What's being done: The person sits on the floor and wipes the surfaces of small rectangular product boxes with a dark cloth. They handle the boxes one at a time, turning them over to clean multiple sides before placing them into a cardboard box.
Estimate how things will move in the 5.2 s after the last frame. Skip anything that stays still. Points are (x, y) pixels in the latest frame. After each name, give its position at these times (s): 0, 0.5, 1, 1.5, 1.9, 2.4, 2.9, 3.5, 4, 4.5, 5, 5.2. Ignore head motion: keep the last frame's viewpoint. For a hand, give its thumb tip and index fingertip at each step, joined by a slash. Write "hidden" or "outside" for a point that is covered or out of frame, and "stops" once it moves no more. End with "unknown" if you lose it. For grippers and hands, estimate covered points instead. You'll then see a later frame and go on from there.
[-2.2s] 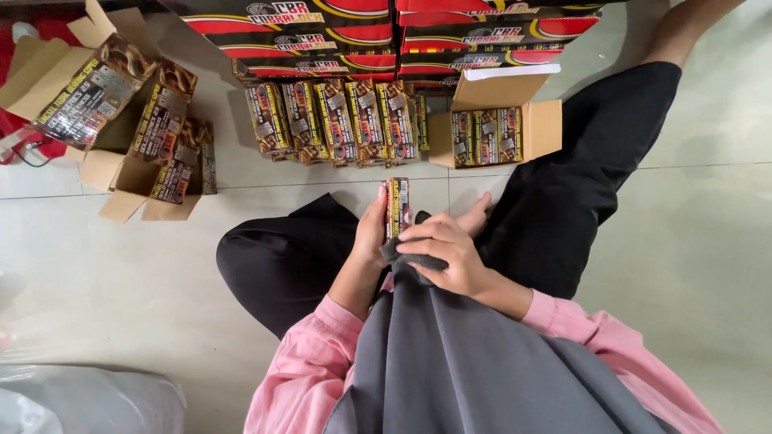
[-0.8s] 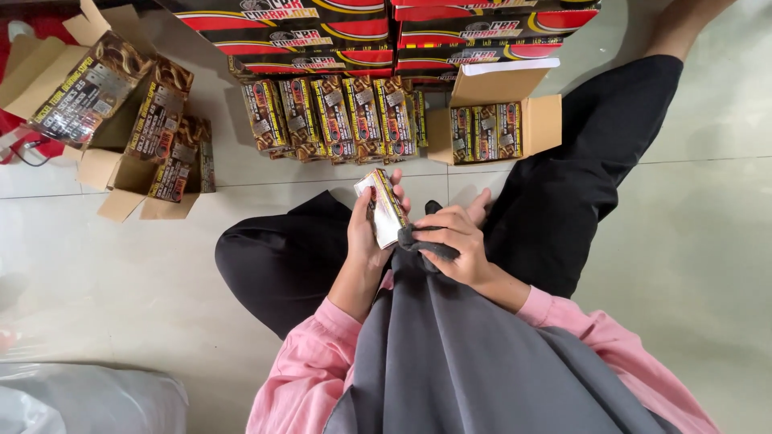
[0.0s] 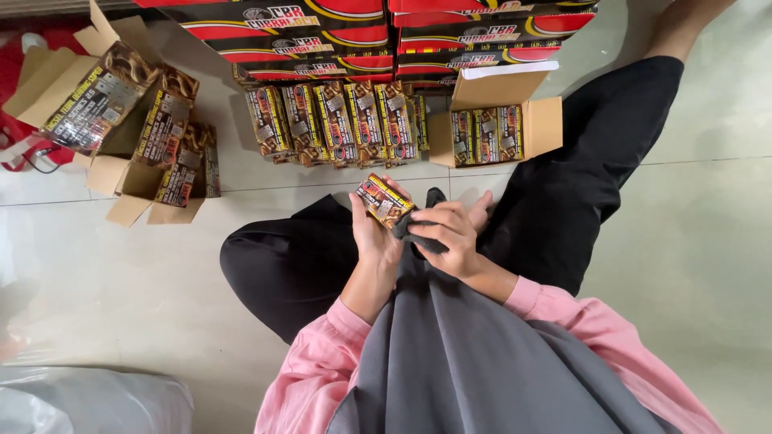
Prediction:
dark gray cloth: (421, 231) (428, 245) (428, 192) (448, 236) (436, 197) (415, 216) (409, 197) (406, 212) (415, 267) (471, 235) (492, 175) (499, 162)
small brown and yellow product box: (384, 201) (381, 207) (414, 226) (399, 217) (409, 227) (404, 217) (409, 225) (406, 220) (393, 217) (439, 203) (472, 136) (472, 123)
left hand: (353, 193)/(372, 180) (349, 194)/(354, 170) (382, 203)/(389, 177) (389, 204)/(395, 189) (412, 217)/(410, 186) (380, 199)/(387, 175) (387, 202)/(393, 181) (386, 202)/(391, 178) (377, 202)/(392, 194) (432, 189)/(430, 172) (471, 152)/(450, 124) (467, 167)/(459, 126)
right hand: (412, 236)/(409, 229) (423, 249)/(415, 242) (418, 187)/(416, 180) (436, 230)/(433, 218) (428, 195)/(424, 184) (412, 212)/(403, 208) (407, 194)/(397, 187) (403, 208)/(394, 205) (408, 272)/(401, 265) (443, 221)/(448, 184) (479, 151)/(487, 137) (485, 136)/(494, 122)

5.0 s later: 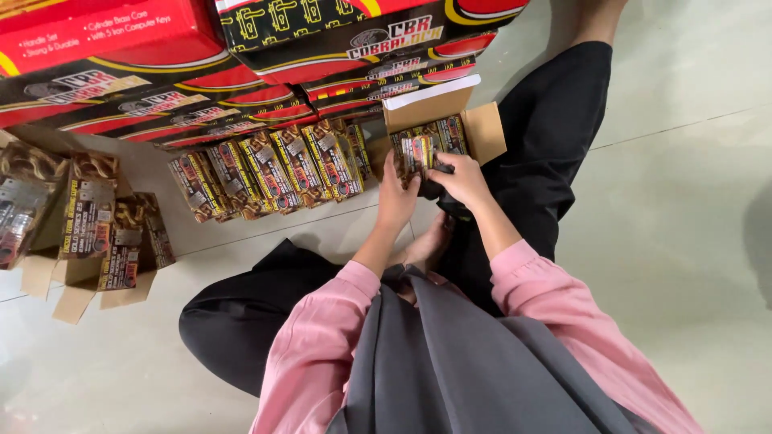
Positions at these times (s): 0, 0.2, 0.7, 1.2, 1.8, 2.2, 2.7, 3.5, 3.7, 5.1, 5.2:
dark gray cloth: (444, 193) (449, 177) (439, 179) (436, 180) (435, 191) (388, 226) (343, 234) (322, 250) (364, 253) (361, 242) (359, 270)
small brown and yellow product box: (416, 157) (415, 142) (407, 147) (405, 148) (401, 149) (404, 161) stops
small brown and yellow product box: (198, 186) (198, 186) (198, 186) (198, 186) (198, 186) (198, 186) (197, 190) (267, 238) (335, 236) (368, 263) (365, 261)
left hand: (416, 177)/(390, 151) (415, 191)/(397, 154) (410, 199)/(406, 160) (409, 199)/(411, 163) (408, 210)/(406, 168) (248, 216)/(196, 202) (227, 206)/(183, 209) (282, 262)/(251, 242) (337, 267)/(309, 238) (345, 250)/(377, 250) (339, 249)/(371, 247)
right hand: (426, 171)/(432, 154) (429, 154)/(436, 138) (420, 159)/(428, 142) (421, 166)/(424, 151) (416, 176)/(422, 155) (381, 212)/(386, 195) (333, 204)/(336, 210) (317, 223)/(318, 229) (340, 221)/(349, 212) (356, 244)/(348, 235) (354, 274)/(345, 267)

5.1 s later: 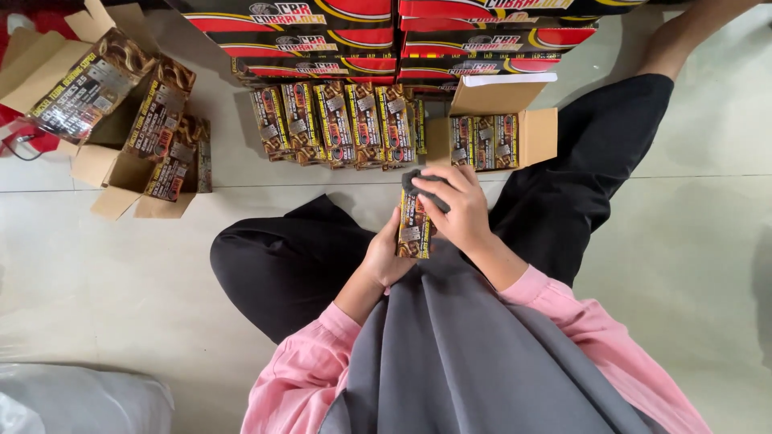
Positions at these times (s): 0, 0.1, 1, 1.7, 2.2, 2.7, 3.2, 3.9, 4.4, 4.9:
dark gray cloth: (426, 190) (418, 216) (404, 236) (407, 217) (400, 249) (409, 232) (418, 189) (407, 256) (410, 196) (405, 209)
small brown and yellow product box: (415, 222) (412, 220) (401, 208) (403, 213) (393, 209) (394, 214) (399, 215) (390, 213) (399, 230) (397, 225)
left hand: (397, 203)/(426, 211) (392, 202)/(420, 208) (379, 197)/(413, 202) (382, 197)/(410, 204) (374, 203)/(403, 205) (374, 201)/(405, 201) (379, 200)/(411, 203) (378, 199)/(404, 193) (389, 207)/(409, 219) (387, 212)/(400, 215)
right hand: (422, 191)/(415, 182) (413, 219)/(405, 211) (399, 239)/(390, 233) (404, 217)/(393, 211) (397, 250)/(390, 246) (404, 234)/(395, 226) (414, 187)/(406, 179) (402, 263)/(395, 258) (405, 196)/(399, 188) (400, 208)/(393, 201)

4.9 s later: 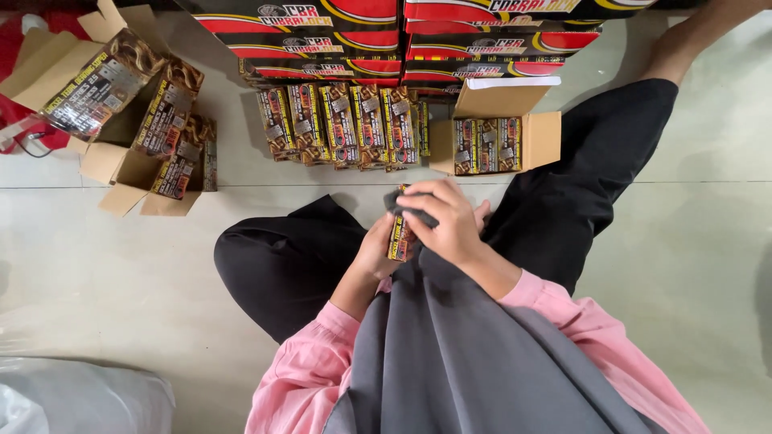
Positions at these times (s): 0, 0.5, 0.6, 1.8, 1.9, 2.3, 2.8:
dark gray cloth: (410, 209) (403, 258) (410, 225) (441, 226) (442, 227) (424, 240) (419, 237)
small brown and yellow product box: (402, 225) (401, 218) (405, 222) (409, 237) (409, 236) (406, 242) (403, 242)
left hand: (392, 213)/(404, 215) (391, 206)/(415, 201) (394, 207)/(413, 216) (415, 244)/(410, 208) (422, 244)/(408, 213) (424, 249)/(423, 218) (415, 249)/(417, 222)
right hand: (405, 208)/(398, 201) (396, 257)/(391, 250) (404, 226)/(397, 218) (424, 188)/(420, 181) (423, 189)/(416, 182) (409, 231)/(409, 215) (406, 234)/(404, 223)

